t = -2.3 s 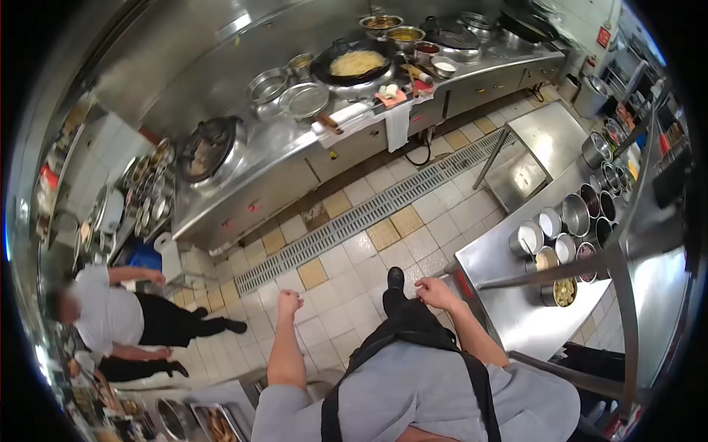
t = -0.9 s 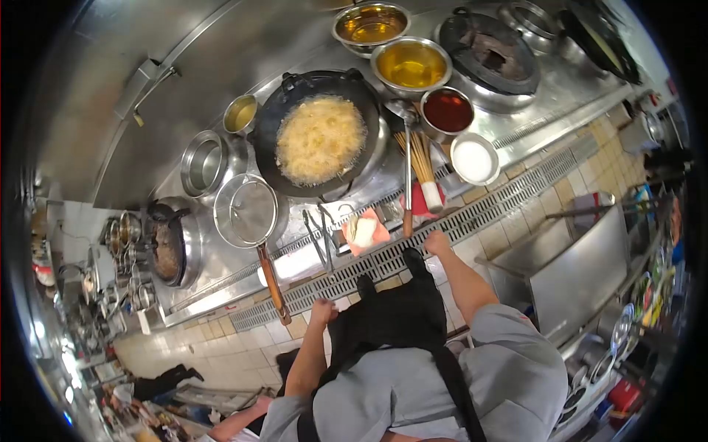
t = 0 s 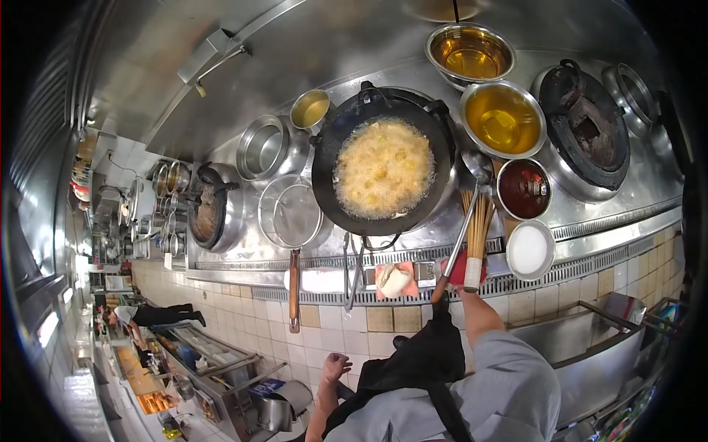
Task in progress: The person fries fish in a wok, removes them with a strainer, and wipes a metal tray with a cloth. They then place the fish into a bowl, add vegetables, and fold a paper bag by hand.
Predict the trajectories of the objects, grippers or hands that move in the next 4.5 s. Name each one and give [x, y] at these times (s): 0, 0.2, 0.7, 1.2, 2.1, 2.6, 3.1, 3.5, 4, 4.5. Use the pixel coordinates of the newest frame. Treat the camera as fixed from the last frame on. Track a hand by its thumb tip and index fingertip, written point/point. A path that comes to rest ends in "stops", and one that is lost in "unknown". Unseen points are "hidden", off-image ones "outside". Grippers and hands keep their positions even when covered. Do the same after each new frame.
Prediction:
white hand towel: hidden hidden hidden hidden [386, 316] [379, 326] [385, 322] [378, 326] [364, 333] [339, 339]
left hand: [345, 357]/[344, 357] [344, 362]/[344, 362] [347, 369]/[347, 369] [348, 368]/[347, 368] [406, 313]/[400, 313] [387, 337]/[391, 326] [387, 339]/[386, 330] [388, 339]/[390, 329] [388, 332]/[382, 327] [364, 332]/[361, 329]
right hand: [444, 262]/[452, 266] [446, 263]/[453, 266] [453, 264]/[459, 265] [453, 263]/[458, 263] [402, 309]/[398, 310] [453, 276]/[453, 276] [448, 270]/[448, 271] [449, 270]/[449, 271] [449, 270]/[450, 270] [419, 333]/[423, 328]

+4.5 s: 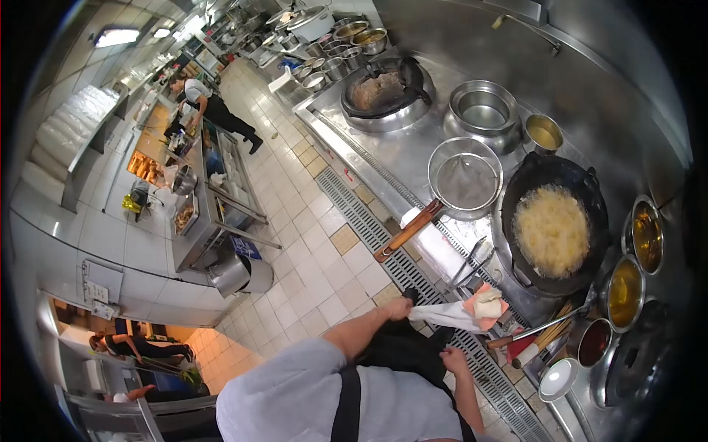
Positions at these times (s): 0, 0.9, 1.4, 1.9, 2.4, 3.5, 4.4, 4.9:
smaller fine mesh skimmer with wooden handle: [465, 183] [467, 181] [463, 223] [581, 210] [598, 243] [600, 252] [606, 243] [603, 250]
left hand: [412, 312]/[409, 306] [391, 236]/[395, 234] [397, 225]/[400, 233] [401, 224]/[400, 228] [394, 231]/[397, 237] [390, 222]/[401, 234] [480, 345]/[485, 342] [487, 349]/[490, 343]
right hand: [442, 353]/[445, 352] [404, 240]/[406, 242] [431, 239]/[427, 245] [515, 299]/[535, 297] [561, 324]/[575, 318] [574, 328]/[585, 321] [577, 338]/[590, 328] [577, 348]/[590, 338]

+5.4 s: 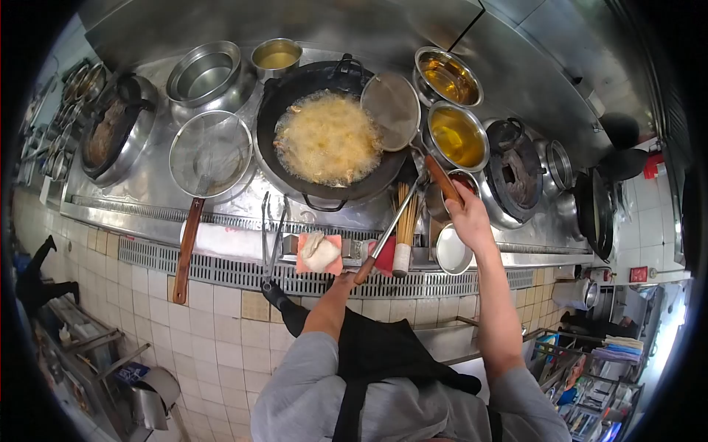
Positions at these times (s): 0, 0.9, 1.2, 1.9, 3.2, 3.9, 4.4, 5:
large wire mesh strainer with wooden handle: [210, 157] [210, 157] [205, 155] [260, 78] [299, 98] [293, 95] [301, 94] [276, 72]
smaller fine mesh skimmer with wooden handle: [392, 114] [361, 141] [345, 136] [385, 150] [395, 132] [394, 144] [385, 129] [413, 136]
left hand: [362, 280]/[359, 273] [163, 287]/[179, 285] [186, 257]/[195, 255] [209, 238]/[204, 213] [242, 211]/[244, 206] [237, 210]/[237, 196] [244, 210]/[248, 193] [232, 219]/[230, 201]
right hand: [450, 200]/[456, 180] [433, 211]/[426, 206] [400, 214]/[400, 214] [406, 248]/[404, 246] [390, 257]/[409, 240] [417, 225]/[414, 222] [406, 216]/[403, 209] [420, 248]/[418, 233]

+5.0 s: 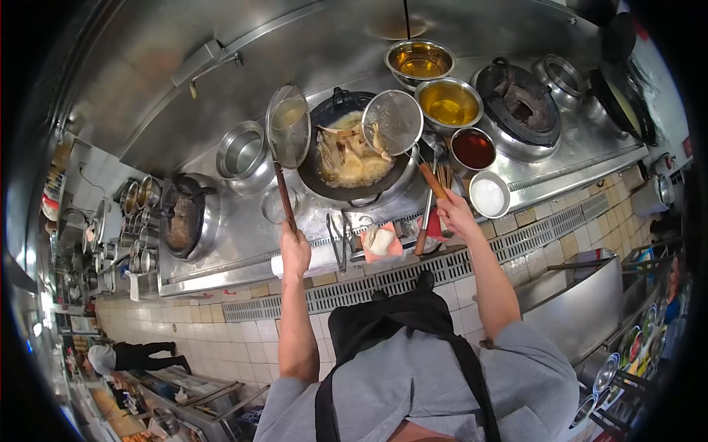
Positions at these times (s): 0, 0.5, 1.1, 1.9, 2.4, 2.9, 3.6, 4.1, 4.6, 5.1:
large wire mesh strainer with wooden handle: [288, 130] [314, 115] [299, 118] [339, 131] [338, 121] [306, 99] [266, 167] [274, 206] stops
smaller fine mesh skimmer with wooden handle: [393, 125] [389, 121] [372, 126] [361, 119] [375, 118] [355, 118] [336, 139] [315, 151] [314, 147] [360, 115]
left hand: [297, 231]/[292, 221] [310, 214]/[306, 203] [318, 209]/[313, 199] [337, 213]/[336, 210] [322, 201]/[322, 196] [291, 194]/[287, 185] [272, 250]/[269, 245] [279, 281]/[284, 282] [338, 313]/[337, 313] [420, 262]/[420, 256]
right hand: [439, 201]/[436, 192] [429, 189]/[434, 175] [429, 178]/[425, 175] [395, 208]/[400, 187] [412, 209]/[419, 191] [406, 196]/[411, 175] [392, 204]/[394, 183] [376, 226]/[377, 201] [377, 215]/[376, 192] [433, 198]/[432, 174]

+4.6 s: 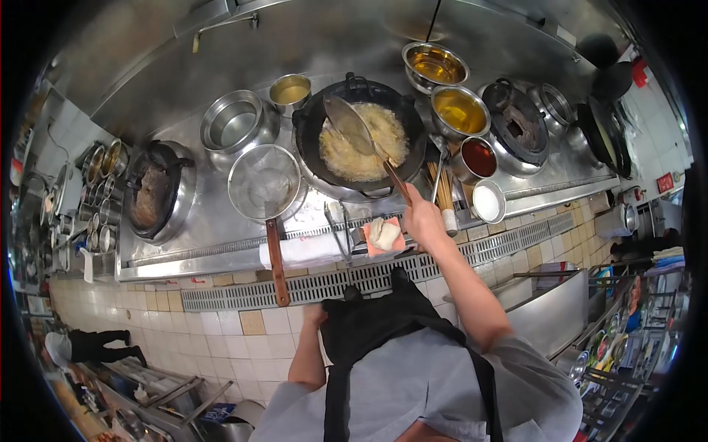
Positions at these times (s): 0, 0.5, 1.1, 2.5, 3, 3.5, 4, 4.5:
smaller fine mesh skimmer with wooden handle: [351, 127] [400, 105] [416, 106] [420, 106] [419, 108] [419, 110] [408, 123] [388, 133]
left hand: [326, 308]/[324, 309] [413, 260]/[412, 253] unknown
right hand: [410, 208]/[409, 185] [463, 198]/[464, 176] [475, 192]/[474, 174] [477, 190]/[477, 171] [477, 192]/[477, 173] [476, 193]/[477, 173] [452, 195]/[448, 182] [432, 196]/[431, 194]

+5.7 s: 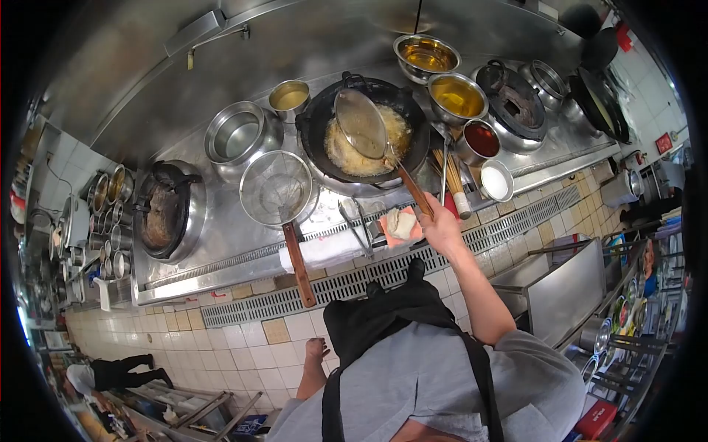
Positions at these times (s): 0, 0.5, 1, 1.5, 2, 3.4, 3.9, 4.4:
smaller fine mesh skimmer with wooden handle: [362, 125] [352, 123] [346, 146] [358, 115] [359, 130] [384, 109] [383, 108] [374, 111]
right hand: [425, 215]/[426, 190] [412, 209]/[414, 185] [416, 219]/[413, 197] [397, 191]/[398, 172] [409, 206]/[413, 182] [445, 181]/[441, 157] [441, 169]/[437, 150] [436, 182]/[433, 160]

